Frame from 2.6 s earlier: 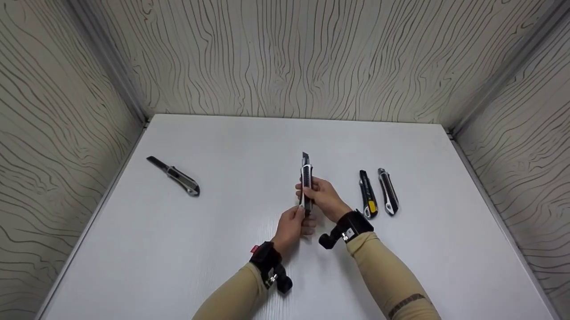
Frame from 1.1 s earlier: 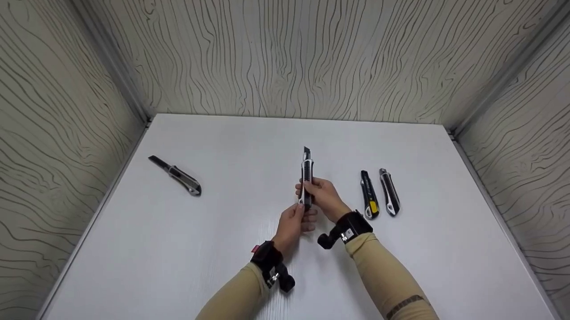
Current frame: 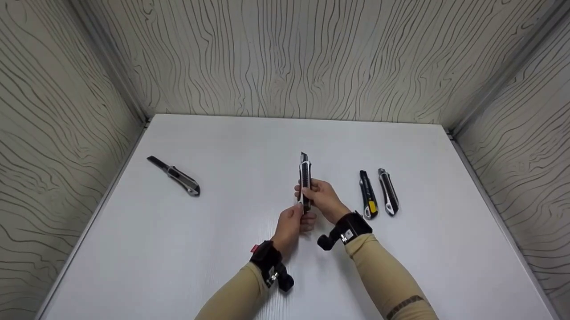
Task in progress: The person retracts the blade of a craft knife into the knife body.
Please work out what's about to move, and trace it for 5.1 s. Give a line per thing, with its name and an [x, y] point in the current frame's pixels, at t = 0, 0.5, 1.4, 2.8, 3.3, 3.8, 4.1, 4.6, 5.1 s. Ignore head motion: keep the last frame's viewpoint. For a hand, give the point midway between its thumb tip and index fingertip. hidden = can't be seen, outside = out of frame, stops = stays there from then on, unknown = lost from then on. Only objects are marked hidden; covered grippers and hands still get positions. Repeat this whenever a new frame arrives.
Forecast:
silver and black craft knife: [305, 185] [305, 185] [306, 185] [322, 190] [347, 189] [350, 190] stops
left hand: [314, 215] [313, 215] [313, 215] [326, 218] [343, 221] [346, 226] [340, 222] [334, 219] [332, 220]
right hand: [308, 193] [308, 194] [309, 195] [322, 200] [340, 203] [345, 203] [347, 203] [350, 203] [352, 207]

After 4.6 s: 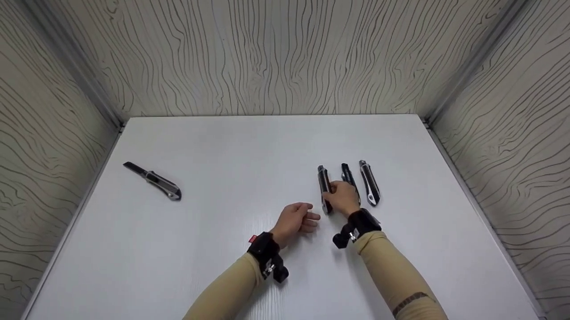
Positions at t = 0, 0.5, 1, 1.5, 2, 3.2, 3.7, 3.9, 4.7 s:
silver and black craft knife: [163, 184] [163, 184] [163, 184] [163, 184] [163, 184] [161, 180] [167, 175] [174, 171] [229, 170]
left hand: [318, 214] [316, 215] [308, 212] [256, 196] [192, 199] [180, 199] [184, 197] [190, 193] [240, 192]
right hand: [333, 197] [335, 200] [339, 194] [311, 185] [270, 197] [266, 198] [270, 197] [271, 196] [282, 192]

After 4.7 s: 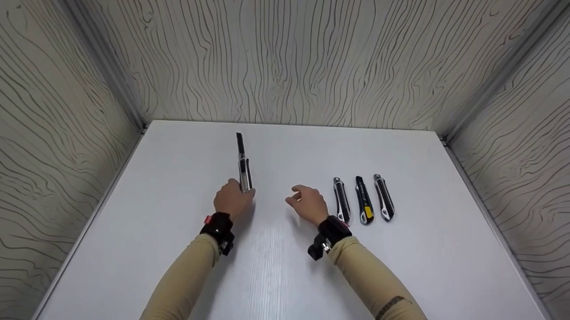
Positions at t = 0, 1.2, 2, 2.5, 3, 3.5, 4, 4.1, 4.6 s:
silver and black craft knife: [246, 177] [298, 195] [303, 200] stops
left hand: [254, 199] [303, 218] [306, 221] [309, 226] stops
right hand: [296, 202] [304, 193] stops

